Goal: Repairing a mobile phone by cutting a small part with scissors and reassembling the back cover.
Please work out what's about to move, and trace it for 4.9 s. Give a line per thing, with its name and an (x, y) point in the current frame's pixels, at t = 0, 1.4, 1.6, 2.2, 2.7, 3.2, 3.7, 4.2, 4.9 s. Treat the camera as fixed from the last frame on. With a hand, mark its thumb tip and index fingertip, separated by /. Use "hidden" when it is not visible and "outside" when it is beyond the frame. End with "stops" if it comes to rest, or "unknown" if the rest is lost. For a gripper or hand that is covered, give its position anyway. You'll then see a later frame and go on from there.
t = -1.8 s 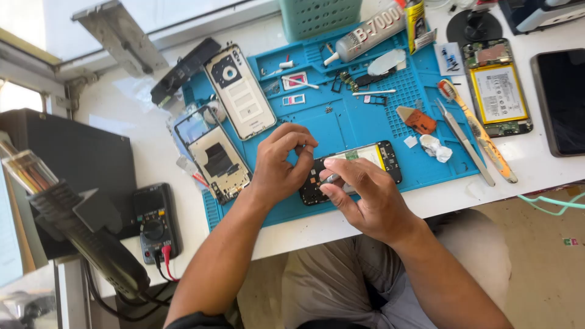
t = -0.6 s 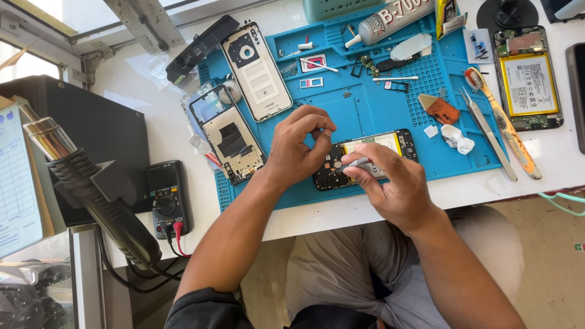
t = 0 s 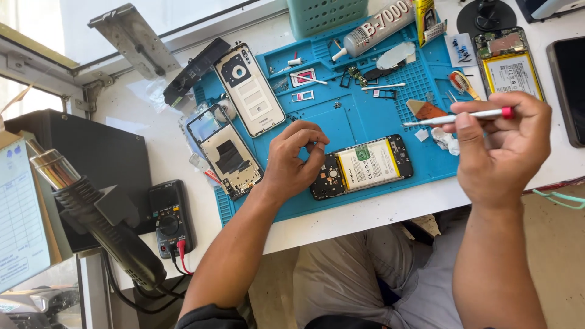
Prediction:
silver screwdriver with red cap: (457, 118) (425, 132) (426, 132) (426, 137) (437, 152) stops
small blue and clear parts packet: (461, 50) (461, 50) (461, 50) (461, 50) (461, 50) (461, 50) (476, 27) (461, 168) (484, 225)
left hand: (322, 144)/(327, 143) (299, 123)/(289, 112) (279, 127)/(267, 118) (289, 125)/(281, 123) (302, 122)/(297, 117) (310, 128)/(308, 124) (313, 132)/(312, 128) outside outside
right hand: (463, 111)/(495, 99) (418, 132)/(432, 100) (425, 135)/(430, 109) (428, 140)/(437, 110) (445, 136)/(456, 110) (425, 74)/(443, 57) (434, 63)/(469, 50) (473, 178)/(475, 165) (491, 233)/(495, 223)

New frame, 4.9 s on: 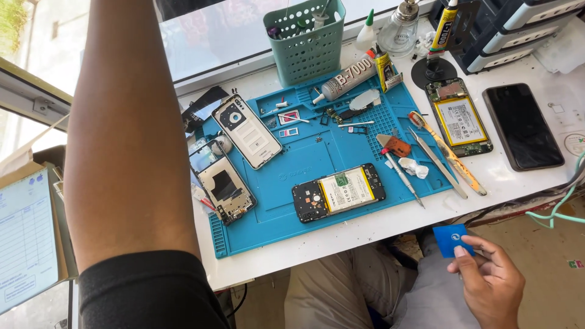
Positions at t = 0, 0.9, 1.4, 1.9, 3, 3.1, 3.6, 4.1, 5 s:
small blue and clear parts packet: (453, 240) (403, 250) (366, 257) (362, 262) (331, 154) (337, 160) (346, 170) (339, 181) (309, 138)
black and green scissors: hidden (385, 234) (367, 236) (376, 242) (396, 135) (396, 135) (374, 144) (373, 145) (346, 165)
left hand: outside (358, 236)/(362, 229) (351, 229)/(339, 214) (371, 231)/(367, 206) (317, 166)/(326, 154) (327, 173)/(328, 154) (336, 174)/(327, 145) (337, 184)/(341, 176) (302, 143)/(306, 136)
right hand: (458, 247)/(462, 239) (432, 217)/(407, 231) (404, 250)/(385, 265) (382, 271)/(379, 271) (374, 179)/(367, 167) (371, 178)/(366, 173) (354, 174)/(367, 164) (357, 174)/(368, 168) (355, 205)/(371, 198)

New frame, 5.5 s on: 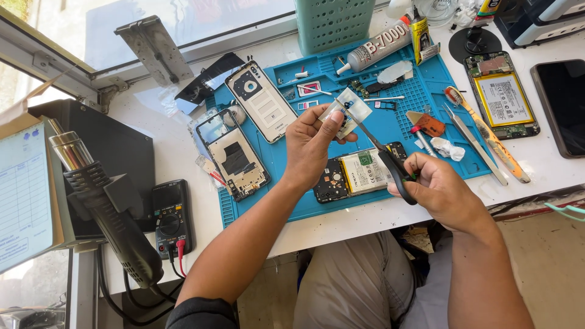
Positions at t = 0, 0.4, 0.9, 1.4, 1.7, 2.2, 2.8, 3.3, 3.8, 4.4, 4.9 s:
small blue and clear parts packet: (346, 111) (347, 113) (347, 114) (346, 115) (346, 115) (338, 129) (342, 129) hidden hidden outside outside
black and green scissors: (378, 147) (380, 148) (381, 150) (380, 151) (380, 151) (379, 154) (447, 128) (416, 181) (406, 177) hidden hidden
left hand: (339, 117)/(343, 108) (339, 119)/(345, 110) (338, 118)/(344, 112) (338, 117)/(343, 114) (338, 117)/(342, 116) (336, 117)/(342, 122) (331, 117)/(338, 124) (402, 192)/(394, 187) (393, 181)/(379, 188) outside outside
right hand: (391, 187)/(410, 180) (398, 188)/(414, 181) (395, 187)/(416, 182) (393, 187)/(413, 183) (393, 188)/(412, 185) (393, 189)/(408, 186) (464, 169)/(477, 152) (437, 192)/(443, 176) (435, 199)/(430, 177) (467, 178)/(475, 142) (460, 175)/(467, 141)

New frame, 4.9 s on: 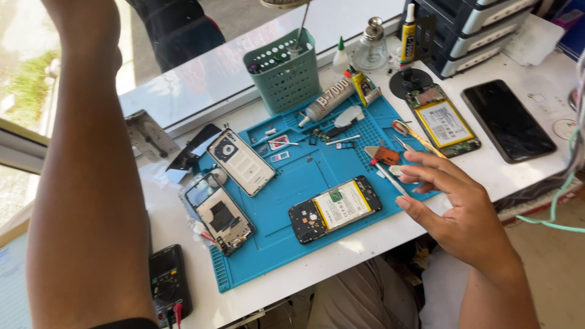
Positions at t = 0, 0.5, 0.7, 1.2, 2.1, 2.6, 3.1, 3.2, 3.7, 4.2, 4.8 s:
small blue and clear parts packet: (156, 39) (168, 49) (315, 118) (359, 169) (354, 165) (351, 167) (343, 168) (341, 168) (338, 168) (327, 163) (322, 161)
left hand: outside (141, 54)/(149, 83) (294, 124)/(296, 129) (341, 181)/(337, 176) (345, 191)/(337, 171) (350, 194)/(338, 166) (354, 195)/(335, 160) (353, 193)/(334, 159) (343, 187)/(333, 159) (323, 179)/(321, 155) (320, 177)/(317, 154)
right hand: (402, 201)/(400, 171) (390, 203)/(385, 175) (369, 206)/(361, 182) (354, 182)/(344, 176) (350, 173)/(348, 181) (351, 170)/(351, 185) (350, 165)/(346, 181) (350, 165)/(344, 181) (348, 170)/(340, 182) (376, 160)/(361, 158) (370, 150)/(355, 139)

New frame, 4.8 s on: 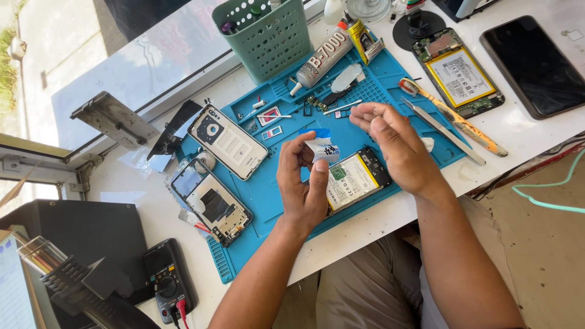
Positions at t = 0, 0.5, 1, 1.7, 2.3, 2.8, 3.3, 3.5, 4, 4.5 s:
small blue and clear parts packet: (320, 147) (333, 157) (345, 160) (352, 167) (375, 168) (532, 59) (575, 40) stops
left hand: (318, 160)/(312, 132) (331, 169)/(334, 141) (332, 165)/(342, 149) (343, 162)/(345, 158) (348, 170)/(354, 163) (352, 178)/(354, 168) (343, 172)/(344, 164) (342, 169)/(341, 160) (333, 159)/(332, 143) (289, 143)/(294, 130)
right hand: (375, 121)/(356, 107) (386, 131)/(371, 116) (359, 157)/(352, 141) (364, 156)/(353, 152) (389, 152)/(383, 149) (528, 79)/(552, 69) (433, 121)/(426, 113) (397, 152)/(392, 140) (386, 161)/(381, 156) (377, 162)/(376, 159)

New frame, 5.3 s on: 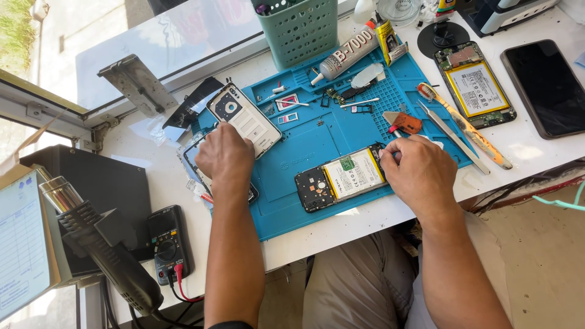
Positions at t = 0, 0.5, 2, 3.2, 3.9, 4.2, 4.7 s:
white phone back cover: (245, 119) (246, 115) (383, 113) (408, 183) (311, 107) (310, 106) (310, 100)
left hand: (243, 143)/(228, 137) (231, 134)/(224, 127) (323, 138)/(326, 130) (362, 169)/(369, 138) (314, 145)/(311, 117) (312, 146)/(307, 118) (311, 144)/(304, 115)
right hand: (387, 152)/(387, 152) (389, 153)/(389, 151) (381, 152)/(379, 132) (398, 135)/(366, 129) outside/(575, 104) (485, 193)/(461, 201) (539, 230)/(556, 202)

